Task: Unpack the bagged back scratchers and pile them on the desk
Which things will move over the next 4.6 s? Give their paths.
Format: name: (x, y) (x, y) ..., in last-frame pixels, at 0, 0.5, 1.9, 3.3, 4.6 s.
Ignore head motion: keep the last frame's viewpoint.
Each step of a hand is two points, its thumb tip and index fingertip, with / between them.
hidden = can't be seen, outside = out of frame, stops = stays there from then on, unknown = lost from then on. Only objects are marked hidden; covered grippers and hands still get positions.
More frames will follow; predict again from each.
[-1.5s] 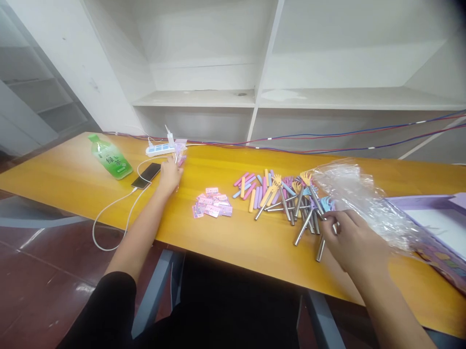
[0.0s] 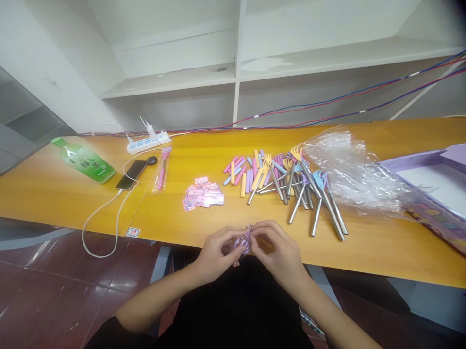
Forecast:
purple back scratcher: (237, 250) (235, 249) (228, 242) (232, 246) (276, 215)
clear plastic bag: (242, 244) (242, 245) (234, 240) (237, 242) (321, 187)
left hand: (247, 248)/(249, 237) (243, 246)/(245, 237) (237, 243)/(243, 232) (240, 246)/(245, 233) (235, 253)/(239, 240)
right hand: (253, 237)/(251, 238) (269, 233)/(269, 237) (250, 236)/(252, 224) (265, 226)/(266, 231) (280, 207)/(262, 206)

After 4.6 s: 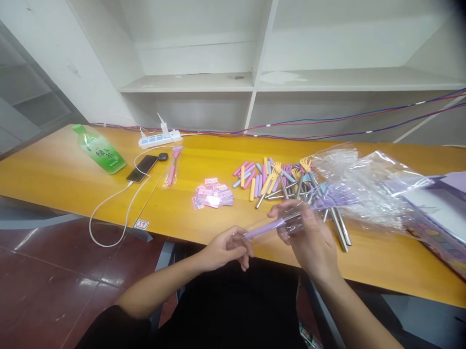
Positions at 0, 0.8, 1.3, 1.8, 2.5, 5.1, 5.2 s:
purple back scratcher: (293, 217) (273, 252) (258, 257) (248, 237) (305, 261) hidden (290, 184)
purple handle grip: (261, 230) (251, 261) (240, 265) (230, 268) hidden hidden hidden
left hand: (249, 251)/(250, 240) (258, 271)/(257, 270) (259, 274)/(258, 279) (247, 243)/(257, 243) (258, 252)/(261, 259) (218, 162)/(218, 162) (191, 163)/(187, 158)

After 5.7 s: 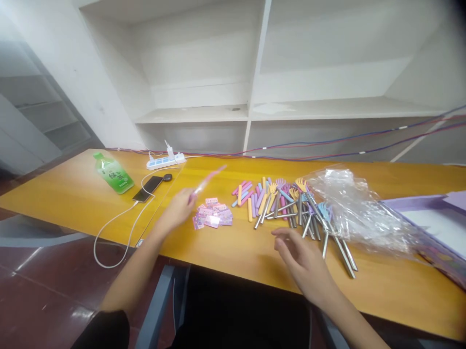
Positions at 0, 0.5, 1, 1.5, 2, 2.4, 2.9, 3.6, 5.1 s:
pink back scratcher: (206, 181) (261, 256) (239, 292) (242, 283) (236, 280) (234, 280) (221, 283) (247, 267) (272, 284)
clear plastic bag: (208, 179) (271, 256) (250, 277) (252, 275) (248, 272) (248, 275) (254, 271) (264, 254) (339, 179)
pink and purple label card: (221, 169) (309, 248) (271, 255) (266, 251) (269, 257) (268, 259) (267, 226) hidden hidden
pink handle grip: (194, 196) (200, 239) (211, 318) (207, 303) (205, 296) (202, 294) (194, 297) (226, 294) (252, 292)
left hand: (194, 199)/(196, 199) (240, 265)/(249, 250) (262, 282)/(262, 265) (258, 284)/(257, 256) (258, 281)/(261, 261) (257, 283)/(266, 267) (247, 287)/(260, 282) (249, 276)/(251, 275) (259, 306)/(255, 315)
right hand: (275, 238)/(273, 235) (289, 245)/(278, 241) (266, 256)/(272, 246) (272, 258)/(268, 253) (284, 251)/(284, 252) (281, 253)/(272, 254) (268, 221)/(270, 226) (258, 242)/(257, 243) (355, 149)/(363, 155)

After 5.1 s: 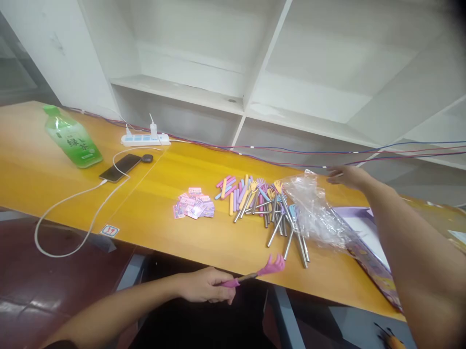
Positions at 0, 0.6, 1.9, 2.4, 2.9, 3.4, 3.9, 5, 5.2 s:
pink back scratcher: (251, 276) (251, 254) (295, 200) (275, 200) (258, 199) stops
pink handle grip: (229, 283) (228, 253) hidden hidden hidden hidden hidden hidden hidden
left hand: (236, 296)/(228, 304) (222, 259)/(222, 259) unknown
right hand: (328, 162)/(332, 169) (240, 261)/(238, 256) (290, 196)/(283, 202) (269, 199)/(269, 194) (248, 238)/(243, 230) (238, 256)/(233, 238) (229, 271)/(230, 238) (207, 240)/(211, 215) (190, 210)/(201, 193)

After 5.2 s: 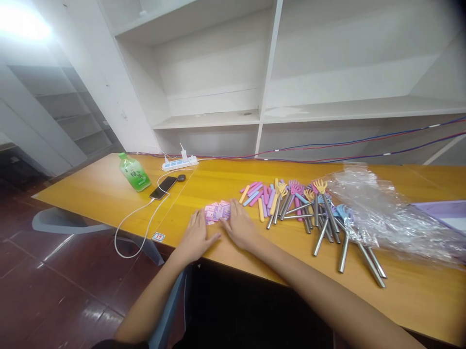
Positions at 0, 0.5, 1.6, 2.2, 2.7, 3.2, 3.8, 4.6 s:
bunch of pink label cards: (217, 212) (206, 232) (235, 272) (240, 233) (245, 221) (243, 220) (244, 228) (243, 228)
left hand: (220, 233)/(206, 209) (222, 266)/(207, 224) (234, 255)/(245, 244) (247, 244)/(249, 229) (258, 237)/(250, 212) (258, 236)/(252, 211) (260, 243)/(255, 224) (260, 244)/(256, 223)
right hand: (220, 215)/(229, 200) (206, 227)/(204, 215) (242, 263)/(231, 255) (241, 240)/(236, 238) (242, 225)/(242, 220) (245, 220)/(244, 214) (267, 212)/(254, 211) (252, 245)/(254, 217)

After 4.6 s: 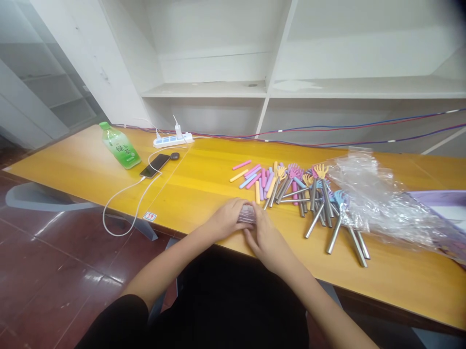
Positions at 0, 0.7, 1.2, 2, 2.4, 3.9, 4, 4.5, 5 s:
bunch of pink label cards: (247, 215) (249, 217) (250, 216) (248, 213) (246, 216) (247, 226) stops
left hand: (253, 226)/(251, 207) (249, 222)/(248, 215) (248, 221)/(244, 217) (250, 222)/(247, 211) (250, 221)/(250, 208) (251, 232)/(254, 215) (251, 232)/(254, 214) (246, 221)/(243, 212) (250, 226)/(248, 215)
right hand: (245, 228)/(250, 201) (247, 230)/(238, 208) (248, 229)/(240, 207) (247, 227)/(253, 203) (240, 227)/(252, 199) (243, 234)/(241, 211) (245, 235)/(241, 213) (248, 236)/(246, 216) (245, 233)/(252, 219)

